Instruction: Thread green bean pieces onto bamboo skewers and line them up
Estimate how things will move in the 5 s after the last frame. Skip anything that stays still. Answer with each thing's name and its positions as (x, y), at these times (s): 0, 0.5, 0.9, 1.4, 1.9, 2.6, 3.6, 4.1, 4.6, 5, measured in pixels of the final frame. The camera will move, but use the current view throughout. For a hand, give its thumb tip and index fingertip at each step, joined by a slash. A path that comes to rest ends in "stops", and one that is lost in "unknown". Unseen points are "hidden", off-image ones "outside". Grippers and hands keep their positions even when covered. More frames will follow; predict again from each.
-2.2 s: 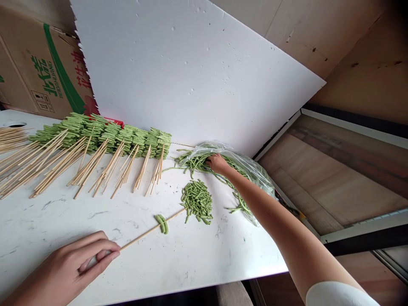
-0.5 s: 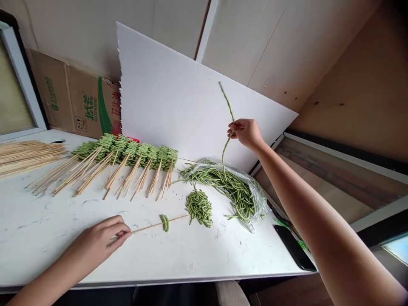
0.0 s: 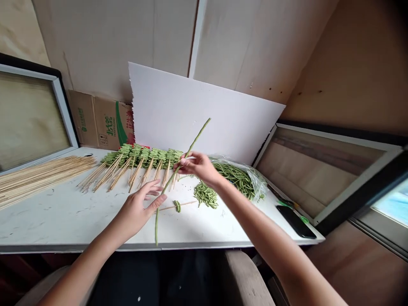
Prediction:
long green bean: (172, 177) (156, 193) (153, 196) (149, 191) (150, 194) (152, 211) (124, 222) (125, 225) (126, 217) (122, 227)
left hand: (165, 196)/(162, 185) (155, 199)/(152, 204) (152, 199)/(148, 203) (141, 198)/(136, 195) (140, 196)/(138, 192) (146, 198)/(148, 195) (167, 215)/(171, 216) (174, 222)/(174, 221) (165, 216)/(166, 216) (171, 221)/(174, 220)

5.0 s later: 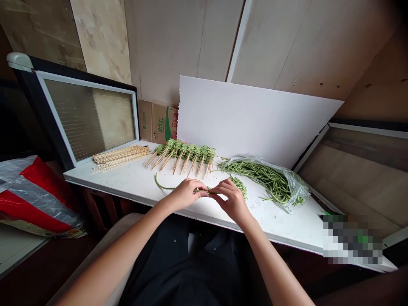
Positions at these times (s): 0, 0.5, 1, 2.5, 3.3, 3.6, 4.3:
left hand: (209, 193)/(210, 194) (207, 191)/(208, 197) (205, 192)/(210, 199) (204, 194)/(209, 182) (206, 195)/(207, 198) (205, 192)/(206, 194) (201, 189)/(204, 187)
right hand: (210, 194)/(207, 191) (213, 193)/(209, 190) (213, 191)/(210, 196) (208, 196)/(207, 190) (208, 192)/(206, 194) (212, 188)/(212, 190) (219, 198)/(218, 199)

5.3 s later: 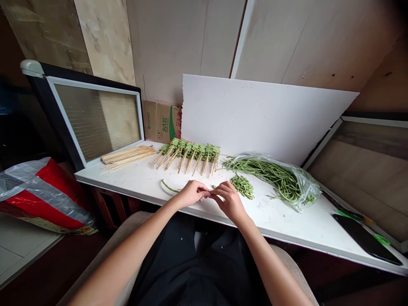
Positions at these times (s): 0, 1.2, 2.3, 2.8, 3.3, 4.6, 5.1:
bunch of green bean skewers: hidden (168, 153) (176, 145) (176, 146) (177, 146) (178, 144) (171, 142)
left hand: (210, 193)/(210, 196) (177, 163)/(177, 165) (176, 152)/(174, 152) (175, 152)/(173, 153) (176, 154)/(174, 154) (178, 152)/(175, 151) unknown
right hand: (210, 195)/(207, 192) (214, 191)/(213, 191) (218, 189)/(216, 189) stops

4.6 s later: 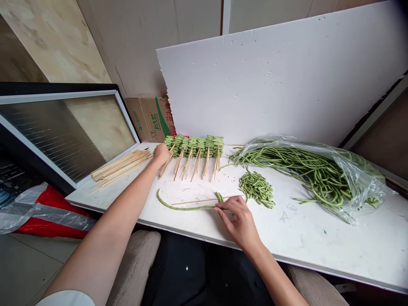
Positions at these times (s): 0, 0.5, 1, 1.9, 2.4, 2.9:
bunch of green bean skewers: (168, 144) (160, 144) (151, 143) (154, 149) stops

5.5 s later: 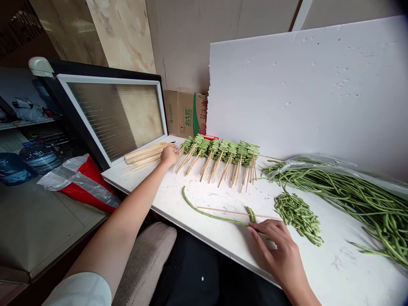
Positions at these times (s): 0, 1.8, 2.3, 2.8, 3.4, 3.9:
green bean skewer: hidden hidden hidden (183, 147) (183, 147) (185, 137)

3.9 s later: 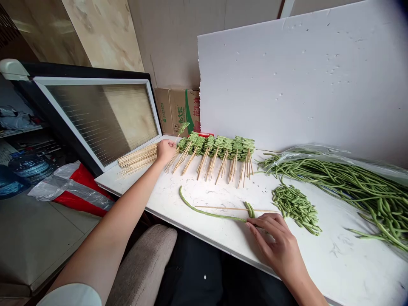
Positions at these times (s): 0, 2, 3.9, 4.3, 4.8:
green bean skewer: (178, 136) (192, 146) (192, 143) (191, 144) hidden
left hand: (175, 145)/(176, 147) (198, 152)/(198, 158) (200, 152)/(198, 153) (195, 160)/(194, 158) unknown

